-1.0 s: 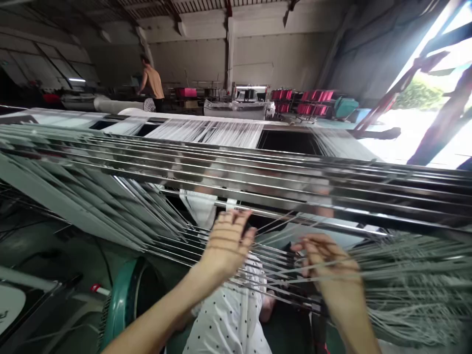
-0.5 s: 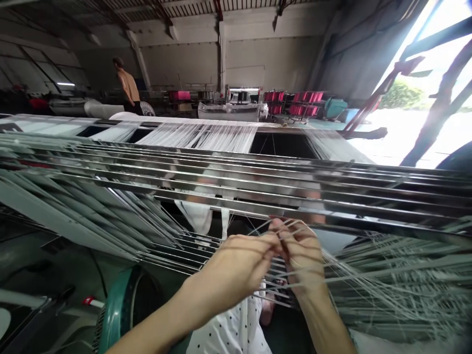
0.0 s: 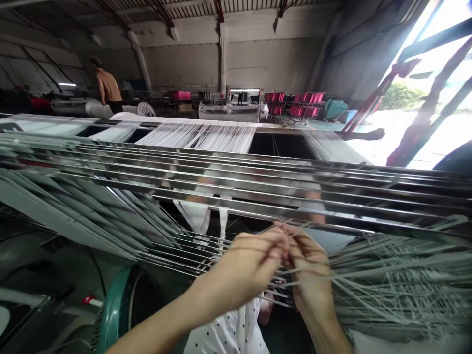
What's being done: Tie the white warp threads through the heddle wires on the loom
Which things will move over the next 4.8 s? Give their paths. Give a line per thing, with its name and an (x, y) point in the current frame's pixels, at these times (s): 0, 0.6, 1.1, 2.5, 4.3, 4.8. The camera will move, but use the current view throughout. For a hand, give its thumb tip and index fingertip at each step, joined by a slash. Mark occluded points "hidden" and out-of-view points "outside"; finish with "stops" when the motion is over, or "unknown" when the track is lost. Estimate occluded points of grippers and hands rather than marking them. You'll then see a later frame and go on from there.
white warp thread strands: (286, 238) (296, 244) (295, 249) hidden hidden hidden
bunch of grey heddle wires: (383, 275) (384, 266) (383, 265) hidden (367, 276) (371, 273)
left hand: (278, 243)/(287, 251) (258, 240)/(259, 228) (241, 224)/(239, 211) (241, 218)/(245, 224) (244, 290)/(237, 244) (271, 237)/(270, 222)
right hand: (278, 235)/(281, 229) (292, 270)/(288, 271) (294, 270)/(288, 273) unknown

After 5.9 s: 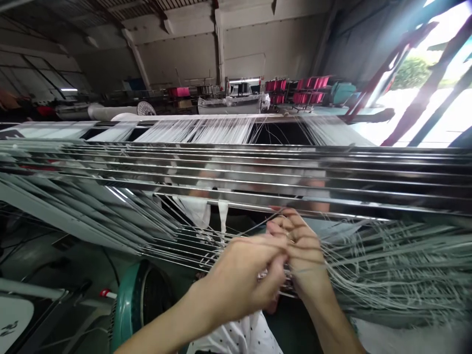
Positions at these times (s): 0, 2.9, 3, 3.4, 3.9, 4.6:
white warp thread strands: (286, 236) hidden hidden (311, 233) (316, 231) (290, 231)
bunch of grey heddle wires: (380, 261) (345, 252) (352, 257) (371, 257) (388, 253) (382, 254)
left hand: (272, 259)/(274, 278) (322, 290)/(284, 215) (301, 269)/(279, 216) (253, 213)/(262, 219) (233, 215)/(231, 212) (248, 215)/(253, 223)
right hand: (268, 228)/(276, 221) (255, 239)/(250, 230) (272, 239)/(275, 228) (274, 230)/(275, 225) (300, 239)/(305, 237) (298, 242)/(303, 242)

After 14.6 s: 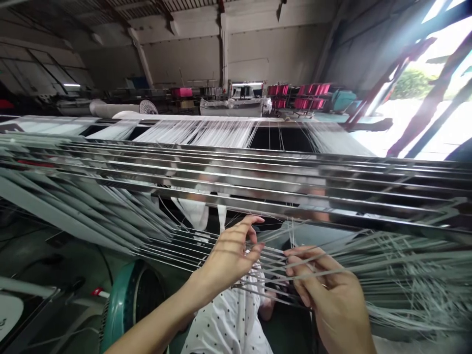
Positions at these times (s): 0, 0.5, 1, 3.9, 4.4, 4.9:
white warp thread strands: (292, 234) (301, 248) (309, 261) hidden hidden (295, 230)
bunch of grey heddle wires: (391, 265) (377, 257) (391, 264) (421, 287) (366, 272) (382, 264)
left hand: (261, 243)/(262, 229) (248, 237)/(251, 229) unknown

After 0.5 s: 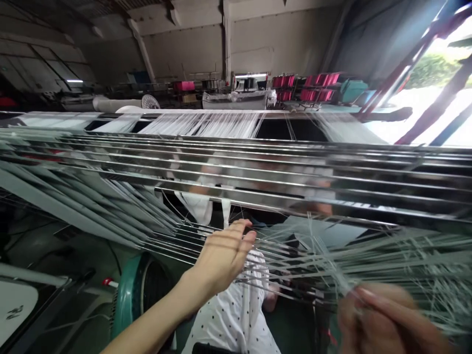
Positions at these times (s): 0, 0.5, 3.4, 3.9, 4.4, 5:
white warp thread strands: (308, 247) (316, 260) hidden hidden (301, 229) (325, 226)
bunch of grey heddle wires: (391, 258) (406, 265) (437, 290) (377, 273) (394, 265) (418, 266)

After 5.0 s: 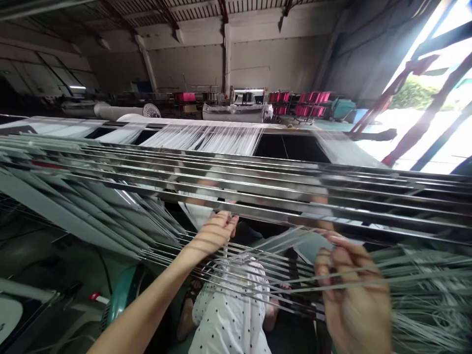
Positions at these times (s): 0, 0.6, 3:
white warp thread strands: (328, 239) (333, 256) (297, 249)
bunch of grey heddle wires: (417, 280) (410, 277) (403, 279)
left hand: (249, 223)/(252, 229) (239, 232)/(238, 225) (272, 256)/(272, 237)
right hand: (317, 244)/(321, 244) (331, 262)/(330, 261) (300, 277)/(290, 272)

